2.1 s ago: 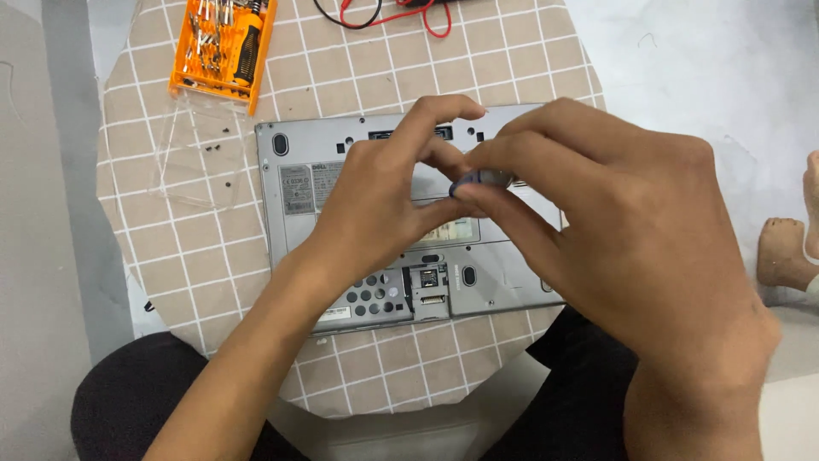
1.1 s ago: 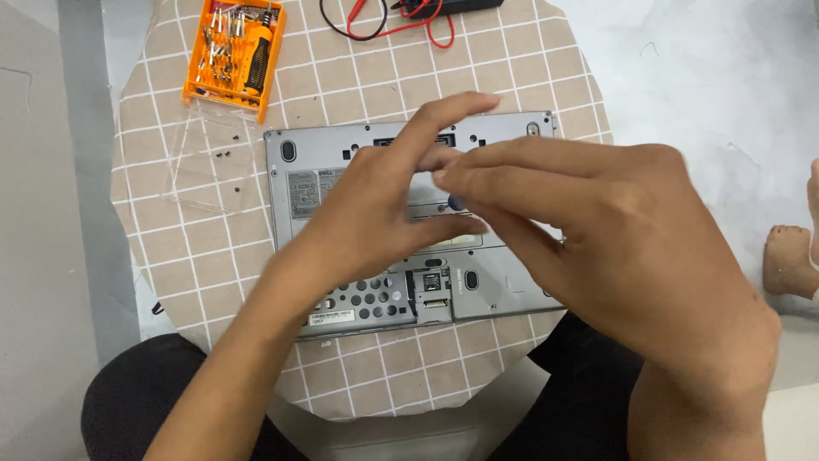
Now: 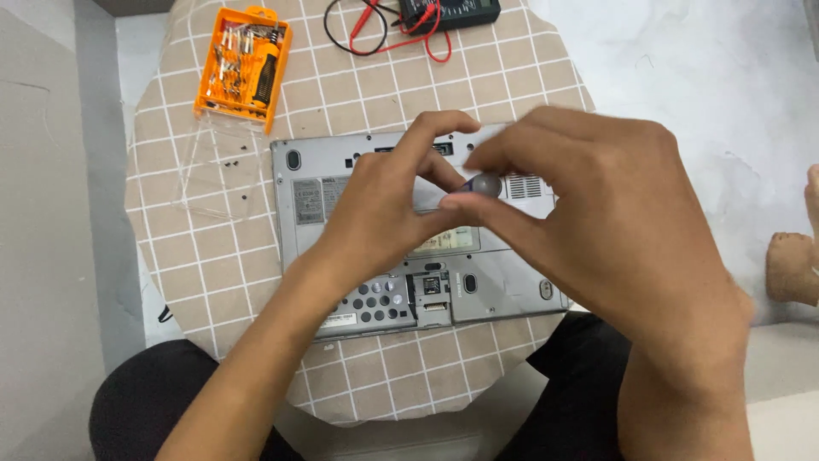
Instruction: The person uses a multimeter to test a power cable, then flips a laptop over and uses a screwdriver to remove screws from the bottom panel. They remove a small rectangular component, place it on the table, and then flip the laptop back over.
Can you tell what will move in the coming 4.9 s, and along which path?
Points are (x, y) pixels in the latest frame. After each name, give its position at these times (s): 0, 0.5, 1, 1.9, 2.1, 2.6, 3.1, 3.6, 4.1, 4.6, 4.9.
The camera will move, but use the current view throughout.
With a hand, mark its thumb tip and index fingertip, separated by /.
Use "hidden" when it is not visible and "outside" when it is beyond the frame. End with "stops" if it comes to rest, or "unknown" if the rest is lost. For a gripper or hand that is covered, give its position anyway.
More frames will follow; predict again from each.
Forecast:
blue and gray screwdriver: (471, 190) (464, 187) (464, 193) (461, 203) (462, 210) (459, 205) (436, 168) (386, 154) (394, 206) (354, 231) (93, 209)
small gray memory cover with label: (445, 236) (445, 236) (445, 236) (445, 236) (445, 236) (445, 236) (445, 236) (445, 236) (437, 226) (393, 236) (161, 189)
left hand: (486, 218)/(475, 130) (491, 221)/(476, 138) (471, 226)/(484, 123) (464, 227)/(482, 132) (479, 227)/(486, 145) (458, 226)/(478, 151) (452, 199)/(452, 143) (409, 166)/(396, 147) (420, 217)/(417, 187) (382, 234)/(390, 224) (156, 198)/(150, 191)
right hand: (451, 196)/(463, 169) (456, 206)/(469, 173) (473, 203)/(465, 172) (482, 231)/(477, 179) (481, 216)/(476, 202) (490, 219)/(455, 197) (503, 153)/(486, 125) (460, 232)/(456, 209) (454, 222)/(451, 215) (418, 237)/(409, 213) (425, 216)/(413, 185)

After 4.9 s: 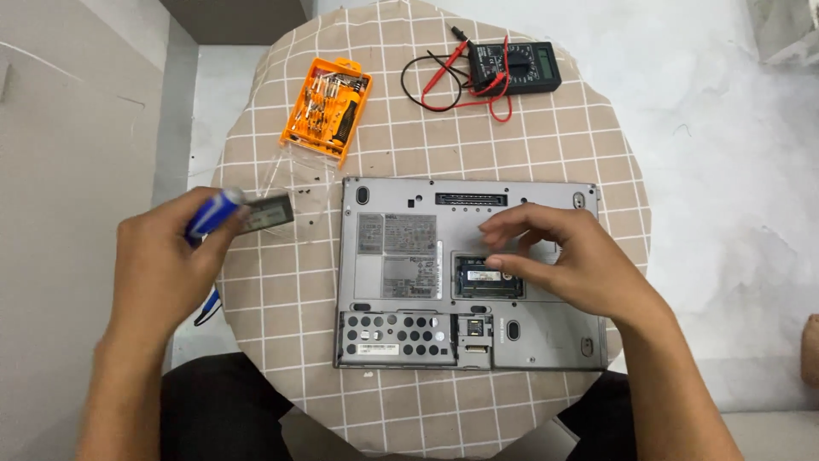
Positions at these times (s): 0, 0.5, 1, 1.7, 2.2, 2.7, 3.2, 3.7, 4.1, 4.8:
blue and gray screwdriver: (202, 224) (244, 212) (247, 195) (249, 193) (233, 218) (406, 243) (460, 248) (462, 233) (435, 210) (441, 207)
small gray memory cover with label: (261, 214) (279, 228) (289, 216) stops
left hand: (253, 220)/(247, 213) (267, 220)/(270, 208) (279, 201)/(281, 172) (217, 166)/(255, 160) (261, 212)/(249, 179) (423, 258)/(426, 227) (470, 261)/(477, 217) (470, 242)/(474, 222) (447, 217)/(447, 194) (448, 210)/(452, 196)
right hand: (492, 266)/(482, 236) (505, 246)/(494, 229) (525, 226)/(516, 215) (509, 225)/(507, 217) (519, 227)/(518, 219) (534, 208)/(525, 212) (620, 204)/(603, 211) (630, 217)/(621, 201) (587, 223)/(599, 178) (587, 211)/(595, 186)

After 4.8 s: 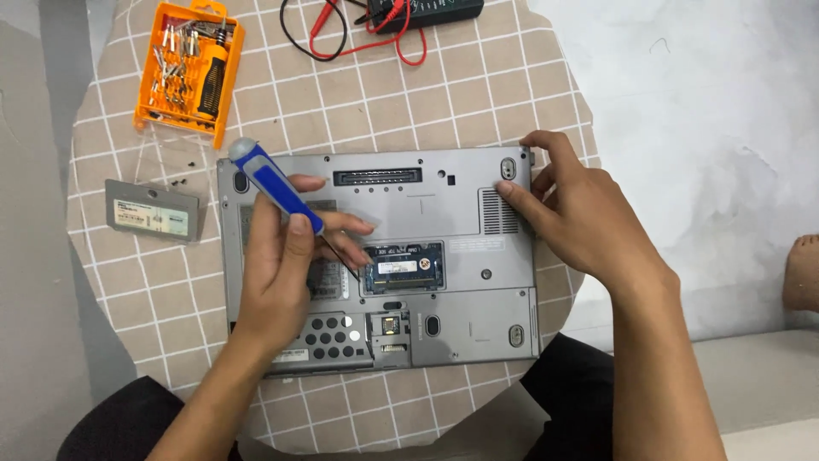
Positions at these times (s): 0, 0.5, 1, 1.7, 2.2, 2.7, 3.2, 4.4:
blue and gray screwdriver: (297, 210) (255, 181) (261, 188) (93, 112) (40, 100) (95, 111) (52, 143) (185, 190)
left hand: (299, 217)/(320, 190) (267, 187)/(280, 173) (271, 194)/(281, 178) (150, 111)/(143, 113) (84, 113)/(91, 96) (115, 111)/(141, 113) (75, 143)/(95, 121) (223, 183)/(207, 195)
right hand: (503, 187)/(519, 150) (538, 157)/(526, 149) (545, 149)/(529, 142) (513, 147)/(508, 145) (495, 147)/(498, 139) (497, 151)/(507, 135) (495, 151)/(500, 149) (390, 313)/(395, 192)

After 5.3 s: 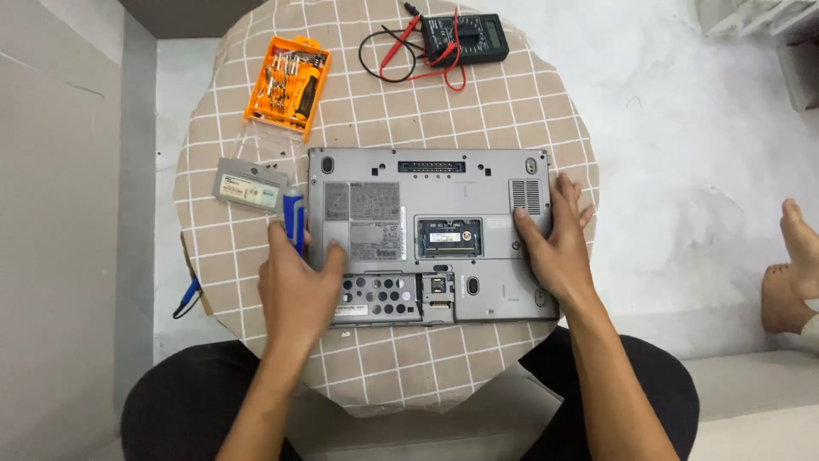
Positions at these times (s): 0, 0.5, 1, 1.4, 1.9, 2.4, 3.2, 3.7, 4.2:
gray Dell laptop: (431, 236) (471, 224) (450, 239) (444, 244) (516, 306) (466, 311) (492, 228) (456, 224) (441, 207)
blue and gray screwdriver: (296, 238) (220, 292) (209, 258) (256, 270) (297, 167) (293, 213) (305, 272) (302, 222) (283, 201)
left hand: (334, 253)/(307, 240) (271, 271)/(241, 283) (262, 257)/(228, 263) (303, 271)/(267, 262) (325, 175)/(341, 153) (349, 199)/(357, 179) (365, 268)/(309, 251) (346, 222)/(312, 211) (328, 203)/(289, 185)
right hand: (513, 211)/(546, 184) (633, 229)/(724, 146) (613, 352)/(586, 306) (556, 307)/(540, 295) outside (655, 377)/(610, 344) (558, 270)/(540, 253) (479, 280)/(482, 254) (453, 265)/(467, 238)

